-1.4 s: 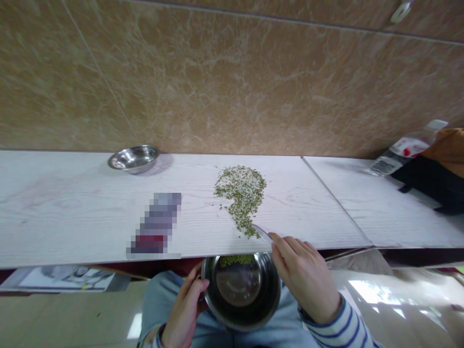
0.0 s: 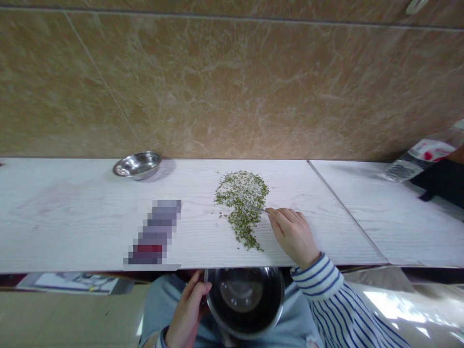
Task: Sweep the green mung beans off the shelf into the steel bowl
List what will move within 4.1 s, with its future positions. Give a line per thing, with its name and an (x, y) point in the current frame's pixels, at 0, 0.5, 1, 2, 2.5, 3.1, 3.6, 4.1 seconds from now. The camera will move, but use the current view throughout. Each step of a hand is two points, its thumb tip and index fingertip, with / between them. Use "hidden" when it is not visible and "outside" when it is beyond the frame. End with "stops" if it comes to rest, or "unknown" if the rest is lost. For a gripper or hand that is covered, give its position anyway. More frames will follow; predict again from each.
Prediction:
large steel bowl: (244, 296) (247, 294) (247, 299) (245, 293) (230, 319) (243, 307) (247, 306) (250, 306)
small metal knife: (257, 210) (256, 213) (255, 216) (252, 221) (253, 220) (261, 234) (247, 245) (251, 242)
left hand: (208, 281)/(206, 267) (211, 279)/(212, 274) (213, 292)/(213, 273) (214, 291)/(212, 271) (195, 301)/(200, 286) (208, 287)/(210, 274) (212, 287)/(214, 274) (215, 284)/(216, 273)
right hand: (272, 216)/(267, 211) (272, 221)/(262, 214) (268, 221)/(260, 213) (265, 226)/(255, 220) (268, 226)/(259, 219) (275, 239)/(265, 232) (261, 245)/(253, 240) (266, 244)/(257, 238)

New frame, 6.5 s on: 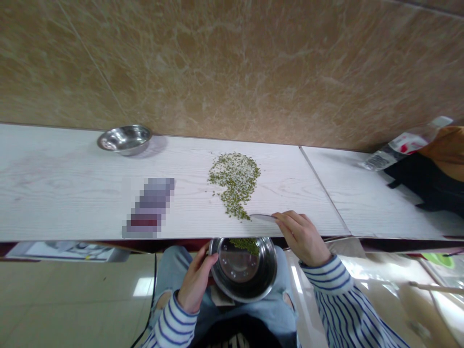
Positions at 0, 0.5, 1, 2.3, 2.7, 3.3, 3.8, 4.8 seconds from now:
small metal knife: (264, 217) (263, 218) (262, 220) (253, 222) (251, 221) (247, 222) (243, 228) (237, 220)
right hand: (278, 222)/(271, 216) (277, 223)/(270, 217) (276, 223)/(269, 218) (267, 225)/(259, 219) (266, 224)/(257, 219) (262, 225)/(253, 220) (258, 231)/(250, 227) (248, 226)/(244, 221)

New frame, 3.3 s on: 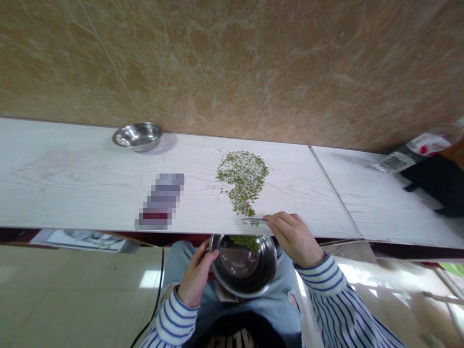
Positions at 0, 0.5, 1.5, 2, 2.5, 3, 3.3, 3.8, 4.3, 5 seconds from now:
small metal knife: (254, 220) (251, 226) (245, 218) (249, 207) (250, 196) (256, 195) (260, 193) (261, 194) (259, 197) (261, 200)
right hand: (270, 224)/(261, 218) (265, 229)/(257, 225) (256, 224)/(251, 218) (260, 211)/(256, 207) (261, 198)/(257, 194) (267, 199)/(262, 197) (270, 198)/(266, 196) (271, 201)/(267, 197) (270, 203)/(265, 199) (272, 206)/(267, 202)

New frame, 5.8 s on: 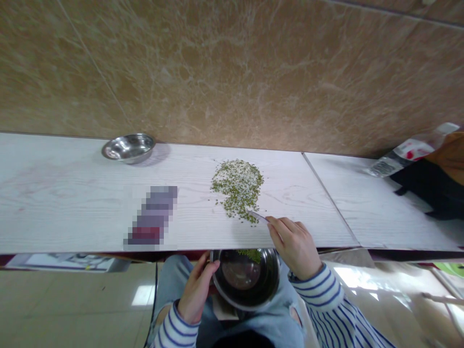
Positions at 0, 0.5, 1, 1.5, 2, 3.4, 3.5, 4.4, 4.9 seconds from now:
small metal knife: (259, 217) (260, 222) (261, 227) (267, 227) (267, 233) (266, 241) stops
right hand: (271, 224)/(266, 219) (273, 231)/(268, 225) (275, 237)/(269, 229) (278, 239)/(273, 231) (281, 245)/(274, 237) (282, 253)/(274, 245) stops

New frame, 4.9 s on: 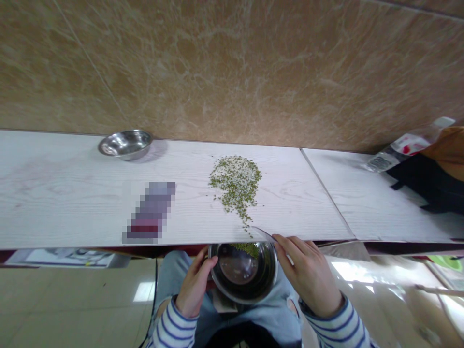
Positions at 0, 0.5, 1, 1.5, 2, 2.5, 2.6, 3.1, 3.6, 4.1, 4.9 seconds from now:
small metal knife: (265, 233) (262, 233) (261, 230) (259, 233) (262, 228) (258, 229) (258, 229) (260, 224) (258, 225) (257, 228) (254, 231)
right hand: (279, 245)/(271, 238) (277, 245)/(270, 237) (275, 240)/(268, 233) (273, 243)/(266, 235) (275, 240)/(268, 232) (270, 240)/(263, 232) (271, 239)/(264, 232) (273, 235)/(266, 227) (272, 235)/(265, 228) (270, 237)/(263, 229) (268, 239)/(261, 232)

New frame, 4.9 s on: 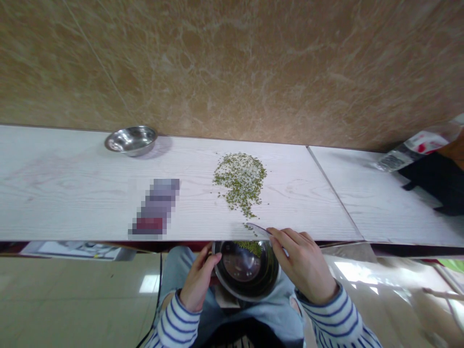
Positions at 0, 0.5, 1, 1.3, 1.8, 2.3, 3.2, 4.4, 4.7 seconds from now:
small metal knife: (259, 229) (258, 227) (255, 226) (253, 230) (253, 238) (245, 235) (256, 213) (255, 187) (249, 192)
right hand: (274, 238)/(266, 231) (271, 235)/(265, 227) (268, 231)/(261, 225) (266, 237)/(258, 231) (270, 246)/(262, 240) (259, 240)/(251, 235) (269, 216)/(263, 212) (268, 192)/(263, 189) (260, 197)/(256, 194)

